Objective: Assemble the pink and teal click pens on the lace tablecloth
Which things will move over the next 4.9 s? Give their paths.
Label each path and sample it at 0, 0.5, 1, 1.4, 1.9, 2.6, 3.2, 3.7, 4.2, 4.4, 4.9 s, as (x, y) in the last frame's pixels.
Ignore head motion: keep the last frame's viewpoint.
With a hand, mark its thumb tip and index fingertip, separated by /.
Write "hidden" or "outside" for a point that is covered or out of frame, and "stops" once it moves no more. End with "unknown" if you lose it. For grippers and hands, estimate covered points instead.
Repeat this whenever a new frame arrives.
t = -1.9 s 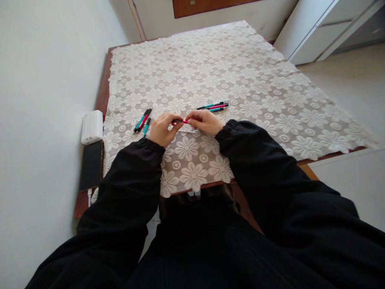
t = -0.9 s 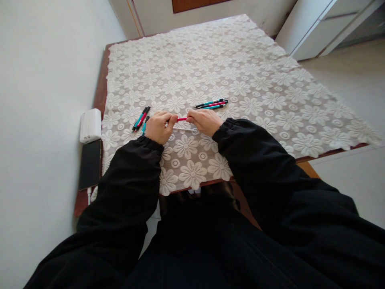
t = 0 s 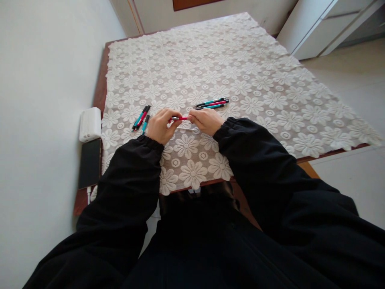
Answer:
thin white ink refill: (185, 128) (185, 128) (185, 128) (185, 128) (185, 128) (185, 128) (184, 128) (184, 126) (185, 119) (185, 114) (184, 114)
left hand: (181, 120)/(180, 117) (178, 114)/(174, 130) (181, 119)/(179, 121) (181, 118)/(179, 125) (180, 121)/(176, 129) (173, 117)/(176, 118) (184, 129)/(186, 127) (183, 126)/(183, 126) (177, 121)/(182, 125) (175, 122)/(183, 125) (183, 119)/(184, 117)
right hand: (186, 117)/(190, 122) (186, 121)/(187, 119) (186, 120)/(187, 122) (186, 121)/(186, 121) (186, 120)/(186, 121) (188, 123)/(186, 124) (188, 126)/(186, 127) (188, 125)/(186, 126) (189, 117)/(188, 120) (190, 115)/(188, 116) (186, 120)/(185, 121)

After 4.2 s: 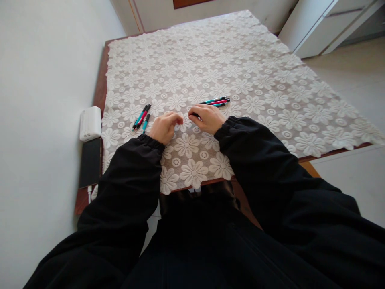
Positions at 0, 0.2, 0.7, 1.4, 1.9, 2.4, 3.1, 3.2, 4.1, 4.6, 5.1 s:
black pen grip section: (196, 116) (197, 112) (194, 117) (194, 121) (194, 123) (195, 123) (194, 126) stops
thin white ink refill: (186, 118) (186, 114) (184, 113) (185, 116) (171, 119) (176, 118) (183, 116) (184, 117) (182, 115) (183, 118) (184, 120)
left hand: (177, 121)/(183, 124) (176, 121)/(183, 125) (184, 118)/(185, 116) (187, 124)/(187, 120) (185, 120)/(181, 115) (188, 121)/(185, 112) (184, 115)/(185, 115) (183, 116)/(184, 117) (184, 121)/(186, 115) (185, 124)/(188, 118) (186, 126)/(189, 120)
right hand: (189, 117)/(188, 119) (190, 114)/(189, 116) (187, 119)/(185, 121) (185, 125)/(183, 127) (189, 126)/(187, 125) (185, 125)/(187, 122) (189, 120)/(189, 120) (190, 118)/(189, 118) (193, 109)/(188, 109) (192, 109)/(188, 108) (189, 120)/(187, 120)

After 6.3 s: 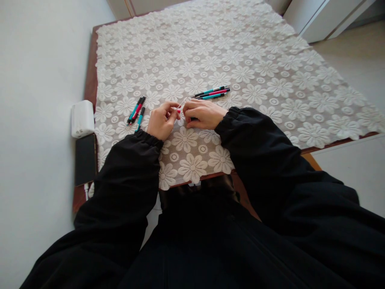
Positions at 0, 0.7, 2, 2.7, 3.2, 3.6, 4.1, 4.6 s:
left hand: (177, 113)/(180, 109) (175, 110)/(179, 108) (177, 112)/(181, 110) (179, 116)/(184, 113) (182, 116)/(186, 112) (184, 115)/(186, 114) (174, 106)/(177, 104) (174, 108)/(178, 105)
right hand: (186, 126)/(188, 125) (190, 103)/(186, 104) (190, 103)/(186, 103) (186, 110)/(183, 110) (186, 113)/(181, 107) (185, 115)/(181, 110) (183, 118)/(181, 106) (184, 125)/(185, 120)

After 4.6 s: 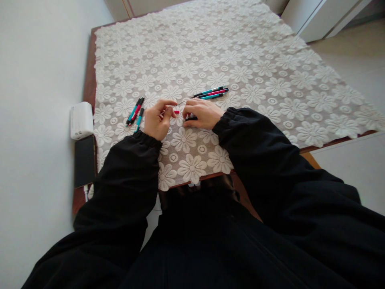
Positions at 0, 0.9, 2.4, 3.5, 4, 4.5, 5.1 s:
black pen grip section: (191, 119) (191, 105) (188, 110) (189, 114) (190, 116) (190, 116) (188, 113)
thin white ink refill: (176, 107) (177, 105) (177, 112) stops
left hand: (173, 108)/(177, 105) (172, 108)/(177, 105) (178, 116)/(183, 114) stops
right hand: (183, 125)/(184, 120) (188, 107)/(184, 107) (187, 115)/(182, 111) (186, 120)/(183, 115) (186, 121)/(183, 116) (186, 121)/(183, 115) (184, 118)/(183, 116)

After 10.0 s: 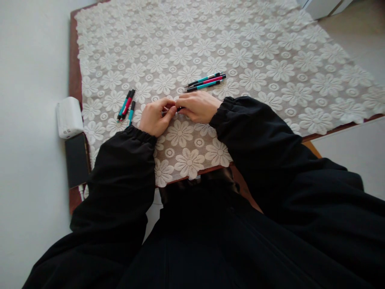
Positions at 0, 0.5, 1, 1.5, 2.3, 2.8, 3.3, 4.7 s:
pink pen barrel: (168, 107) (166, 103) (163, 97) (167, 101) (161, 100) (161, 102) (161, 103) (165, 105)
black pen grip section: (181, 108) (180, 106) (183, 104) (182, 104) (186, 99) (188, 97) (188, 98) (186, 102)
thin white ink refill: (169, 110) (170, 107) (173, 105) (173, 105) (174, 99) (175, 97) (174, 99) (175, 105)
left hand: (177, 109)/(177, 107) (175, 103)/(175, 102) (169, 104)/(172, 98) (167, 105)/(172, 107) (159, 98)/(164, 99) (171, 98)/(165, 108) (172, 100)/(168, 108) (177, 105)/(172, 108)
right hand: (181, 112)/(179, 112) (181, 109)/(175, 109) (181, 107)/(175, 106) (182, 106)/(176, 108) (185, 100)/(179, 102) (185, 99)/(179, 101) (184, 99)/(179, 102) (181, 107)/(178, 107)

